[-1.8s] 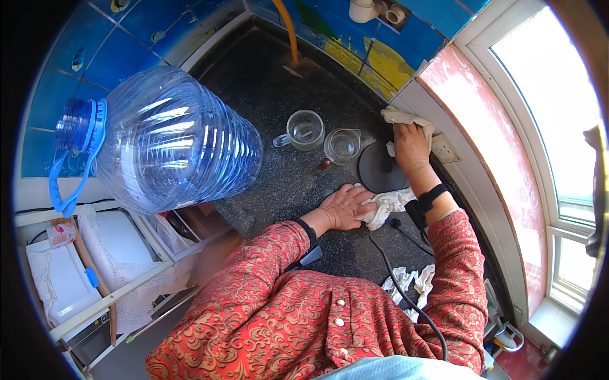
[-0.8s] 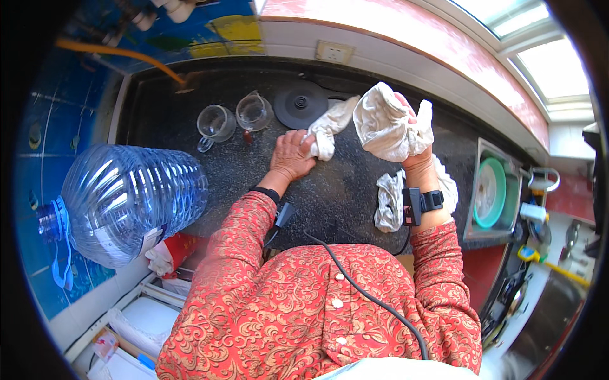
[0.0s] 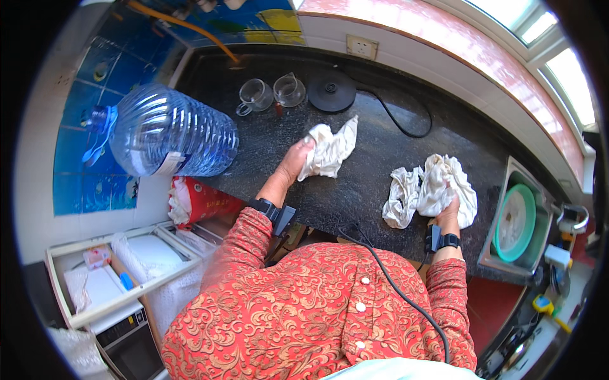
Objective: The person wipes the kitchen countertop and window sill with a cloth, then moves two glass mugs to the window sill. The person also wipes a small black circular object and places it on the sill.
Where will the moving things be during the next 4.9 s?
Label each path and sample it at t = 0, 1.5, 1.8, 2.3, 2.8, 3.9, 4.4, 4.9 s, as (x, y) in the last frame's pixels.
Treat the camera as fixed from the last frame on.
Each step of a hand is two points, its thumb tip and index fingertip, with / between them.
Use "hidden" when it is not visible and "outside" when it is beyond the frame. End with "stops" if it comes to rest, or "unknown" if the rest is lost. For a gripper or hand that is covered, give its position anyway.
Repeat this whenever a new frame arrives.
black round kettle base with cord: (331, 91) (367, 109) (398, 129) (405, 138) stops
stained off-white cloth: (436, 188) (446, 183) (458, 193) stops
smooth white cloth: (463, 192) (463, 192) (460, 202) (463, 213) (529, 202) (425, 134) (413, 122) (421, 125)
left hand: (312, 138)/(322, 138) (398, 118)/(403, 114) (427, 143)/(431, 140) (379, 130)/(374, 120) (380, 148)/(373, 127) (388, 166)/(394, 149) stops
right hand: (448, 178)/(439, 172) (438, 179)/(433, 176) (464, 200)/(480, 189) (492, 208)/(488, 211) (544, 209)/(546, 190) (424, 143)/(422, 132) (421, 131)/(415, 124) (421, 139)/(417, 126)

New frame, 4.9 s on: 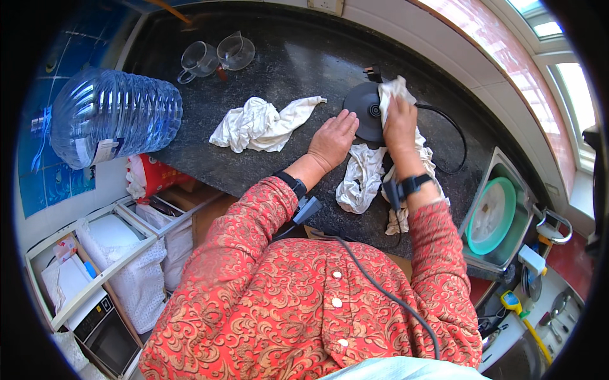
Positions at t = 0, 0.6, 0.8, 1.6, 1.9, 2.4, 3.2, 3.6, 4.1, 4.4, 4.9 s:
black round kettle base with cord: (371, 111) (371, 111) (371, 111) (367, 99) (340, 105) (351, 95) (316, 65) (303, 56) (321, 63) (318, 59) (334, 70)
smooth white cloth: (394, 96) (391, 117) (391, 100) (393, 106) (374, 139) (378, 168) (405, 187) (445, 176) (424, 204) (438, 218) (495, 209)
left hand: (350, 137)/(356, 120) (341, 138)/(355, 120) (339, 137)/(355, 119) (342, 139)/(347, 127) (359, 112)/(382, 114) (353, 104)/(366, 105) (335, 88)/(331, 94) (312, 76)/(339, 81) (363, 102)/(371, 128) (343, 82)/(352, 107) (379, 139)/(372, 162)
right hand: (393, 112)/(389, 97) (388, 129)/(393, 112) (394, 109)/(397, 101) (396, 113)/(401, 109) (372, 119)/(376, 120) (375, 158)/(376, 159) (410, 189)/(411, 185) (442, 181)/(442, 180) (426, 203)/(424, 197) (442, 216)/(441, 212) (518, 223)/(514, 202)

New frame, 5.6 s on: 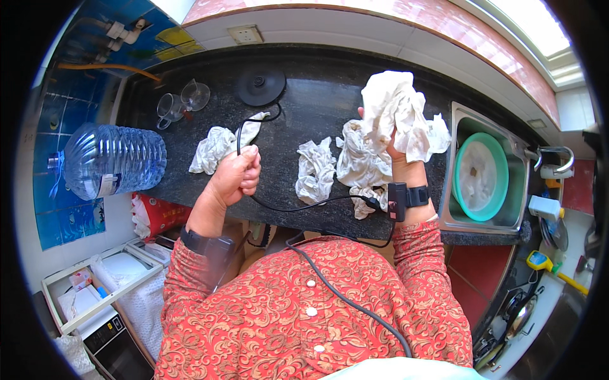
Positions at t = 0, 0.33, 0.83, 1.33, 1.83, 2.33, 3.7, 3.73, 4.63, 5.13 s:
black round kettle base with cord: (260, 85) (252, 87) (235, 83) (269, 99) stops
smooth white cloth: (400, 112) (369, 113) (304, 119) (337, 151) (327, 94) (295, 84) (298, 78) (305, 78) (277, 112) (314, 118)
left hand: (256, 147)/(256, 164) (237, 171)/(238, 182) (235, 155)/(242, 162) (259, 164)/(258, 147) (301, 151)/(300, 125) (299, 152)/(301, 125) (297, 153)/(300, 126) (297, 153)/(299, 126) (286, 153)/(274, 131) (287, 152)/(273, 129)
right hand: (418, 100)/(394, 85) (387, 98)/(374, 90) (282, 113)/(282, 110) (325, 145)/(320, 132) (312, 99)/(312, 90) (295, 89)/(293, 82) (301, 82)/(301, 72) (304, 82)/(304, 69) (266, 122)/(264, 111) (336, 121)/(331, 106)

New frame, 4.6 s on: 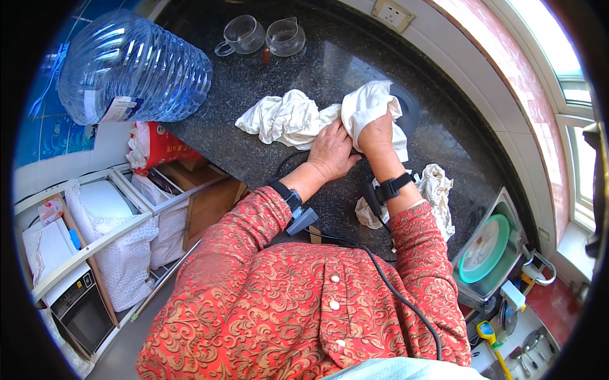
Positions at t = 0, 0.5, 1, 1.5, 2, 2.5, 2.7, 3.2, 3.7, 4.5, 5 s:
black round kettle base with cord: (392, 109) (392, 109) (392, 109) (392, 109) (392, 109) (392, 109) (406, 110) (469, 97) (563, 191) (557, 117) (532, 89)
smooth white cloth: (371, 110) (401, 138) (429, 146) (396, 141) (377, 79) (440, 143) (448, 153) stops
left hand: (357, 156)/(357, 127) (356, 154)/(355, 124) (354, 152)/(357, 125) (352, 152)/(370, 137) (352, 155)/(368, 139) (350, 146)/(349, 141) (358, 147)/(355, 135) (332, 193)/(331, 188) (299, 171)/(302, 187) unknown
right hand: (352, 113)/(356, 99) (421, 154)/(424, 138) (427, 151)/(430, 137) (385, 152)/(387, 134) (377, 77)/(379, 71) (446, 140)/(458, 132) (406, 142)/(411, 140) (448, 111)/(432, 98) (525, 161)/(521, 144) (509, 82)/(487, 65) (526, 58)/(525, 53)

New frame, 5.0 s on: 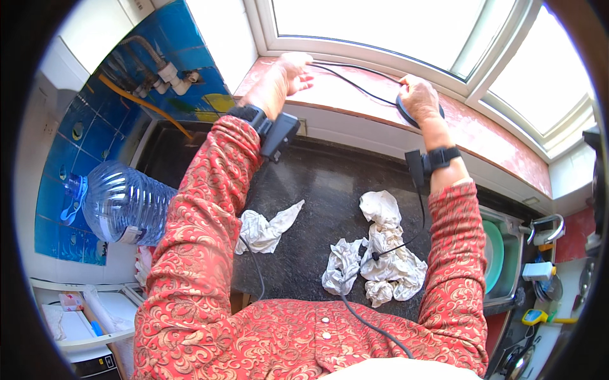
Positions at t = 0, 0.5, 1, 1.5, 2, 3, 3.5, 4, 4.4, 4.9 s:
black round kettle base with cord: (417, 107) (419, 106) (420, 107) (420, 107) (420, 107) (420, 107) (420, 107) (429, 113) (347, 80) (335, 77)
smooth white cloth: (380, 207) (380, 207) (378, 205) (301, 74) (262, 64) (254, 98) (260, 93) (455, 124) (365, 88) (363, 95)
left hand: (306, 63)/(310, 68) (320, 108)/(317, 105) (328, 106)/(321, 92) (274, 228)/(271, 210) (278, 230)/(274, 214) (277, 232)/(274, 217) (278, 234)/(275, 218) (273, 231)/(271, 215) stops
right hand: (401, 86)/(401, 82) (426, 118)/(425, 111) (379, 214)/(380, 202) (308, 82)/(311, 72) (261, 67)/(266, 62) (265, 99)/(264, 97) (266, 97)/(262, 92) (450, 116)/(458, 114) (361, 98)/(367, 93) (369, 103)/(372, 98)

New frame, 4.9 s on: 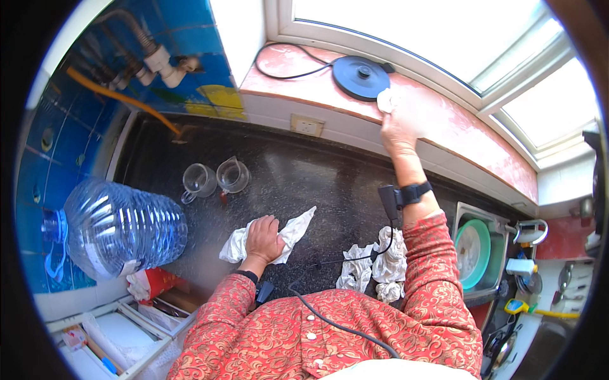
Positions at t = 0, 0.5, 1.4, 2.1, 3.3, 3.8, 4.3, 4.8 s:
smooth white cloth: (388, 101) (448, 104) (409, 129) (468, 143) (498, 144) (527, 172) (531, 192) (503, 182)
left hand: (279, 237)/(276, 221) (271, 237)/(269, 222) (256, 230)/(258, 218) (393, 243)/(395, 228) (390, 237)/(387, 222) (390, 239)/(389, 224) (395, 238)/(391, 224) (397, 235)/(392, 222)
right hand: (390, 107)/(393, 102) (451, 107)/(448, 106) (414, 136)/(413, 136) (472, 149)/(469, 144) (498, 150)/(496, 139) (528, 174)/(527, 170) (529, 190)/(530, 189) (497, 180)/(501, 174)

